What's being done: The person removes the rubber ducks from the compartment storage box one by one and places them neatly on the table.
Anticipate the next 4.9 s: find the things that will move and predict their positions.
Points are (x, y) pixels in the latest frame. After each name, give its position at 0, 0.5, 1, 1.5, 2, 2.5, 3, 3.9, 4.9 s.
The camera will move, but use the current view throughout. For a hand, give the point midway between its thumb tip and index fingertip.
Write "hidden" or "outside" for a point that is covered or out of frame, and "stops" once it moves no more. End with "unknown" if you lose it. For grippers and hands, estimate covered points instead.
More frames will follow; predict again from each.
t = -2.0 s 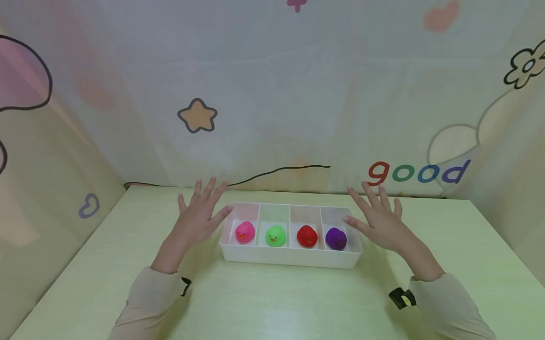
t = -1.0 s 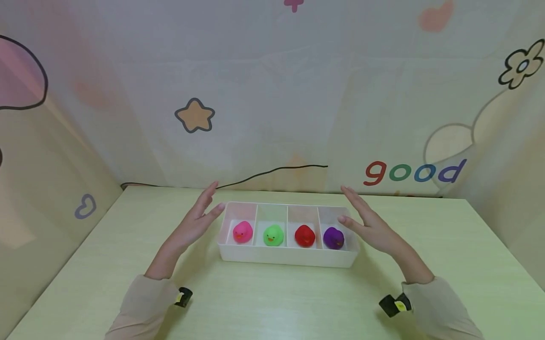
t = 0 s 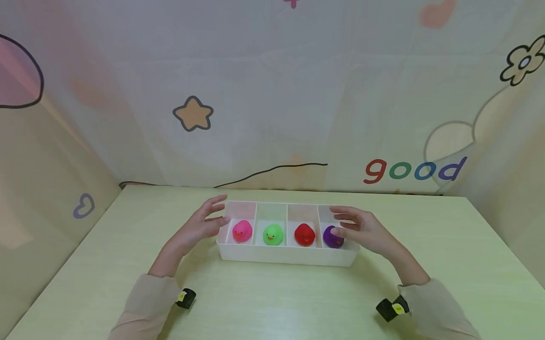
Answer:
purple rubber duck: (334, 237) (334, 237) (334, 237) (331, 237) (331, 235) (332, 222) (340, 210) (360, 196) (355, 206)
left hand: (234, 205) (237, 213) stops
right hand: (330, 216) (326, 225) (326, 232) (330, 236) (327, 235) (331, 220) (340, 207) (359, 192) (354, 201)

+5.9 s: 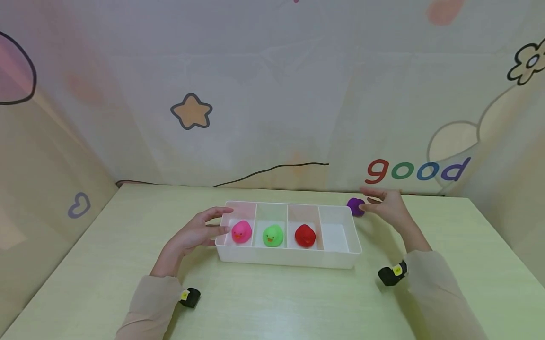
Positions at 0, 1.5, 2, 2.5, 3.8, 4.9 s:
red rubber duck: (305, 236) (305, 236) (305, 236) (302, 237) (302, 225) (341, 203)
right hand: (357, 195) (313, 218) (300, 228) (303, 234) (302, 225) (342, 199)

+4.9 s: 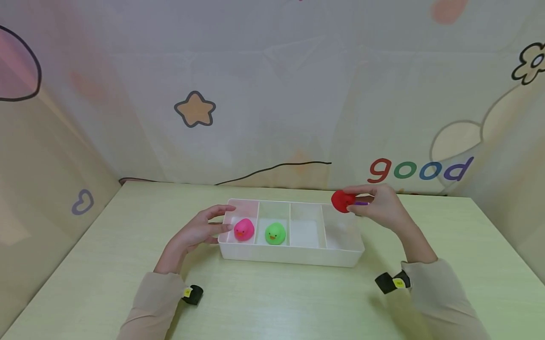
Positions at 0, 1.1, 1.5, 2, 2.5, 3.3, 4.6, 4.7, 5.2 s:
red rubber duck: (343, 201) (381, 201) (381, 202) (379, 207) stops
right hand: (344, 198) (377, 194) (379, 196) (377, 200) (379, 202) (379, 200) (350, 195) (346, 196) (323, 204)

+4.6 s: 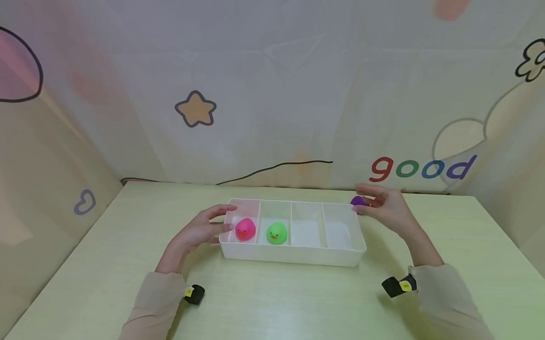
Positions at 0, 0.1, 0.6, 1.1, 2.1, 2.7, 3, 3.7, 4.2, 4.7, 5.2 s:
green rubber duck: (277, 233) (277, 233) (277, 233) (277, 233) (277, 233) (271, 235) (271, 234) (272, 224) (289, 212) (311, 202) (337, 200)
right hand: (351, 195) (347, 196) (324, 203) (302, 210) (269, 225) (276, 232) (279, 232) (272, 221) (289, 209) (311, 200) (334, 196)

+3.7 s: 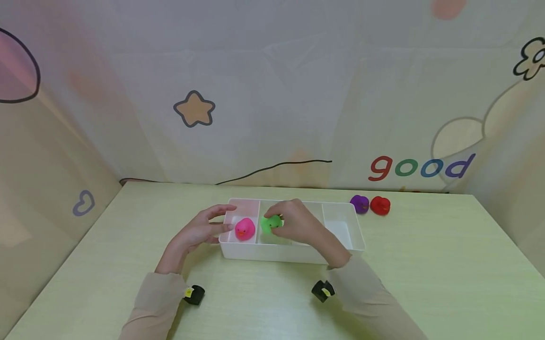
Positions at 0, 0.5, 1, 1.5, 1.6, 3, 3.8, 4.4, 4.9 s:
green rubber duck: (272, 224) (288, 211) (310, 201) (336, 199) (343, 199) (369, 215) (367, 222) stops
right hand: (272, 221) (288, 209) (311, 200) (334, 195) (340, 195) (367, 210) (364, 216) stops

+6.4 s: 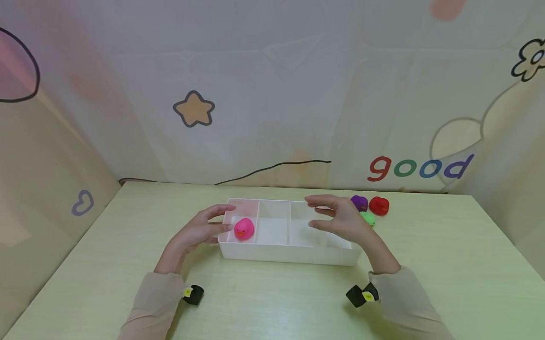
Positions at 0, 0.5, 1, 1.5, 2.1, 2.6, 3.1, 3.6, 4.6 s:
pink rubber duck: (244, 230) (244, 230) (244, 230) (244, 230) (238, 231) (238, 225) (245, 214) (268, 208) (340, 202)
right hand: (309, 209) (273, 212) (246, 216) (238, 225) (242, 228) (243, 227) (246, 213) (270, 206) (340, 199)

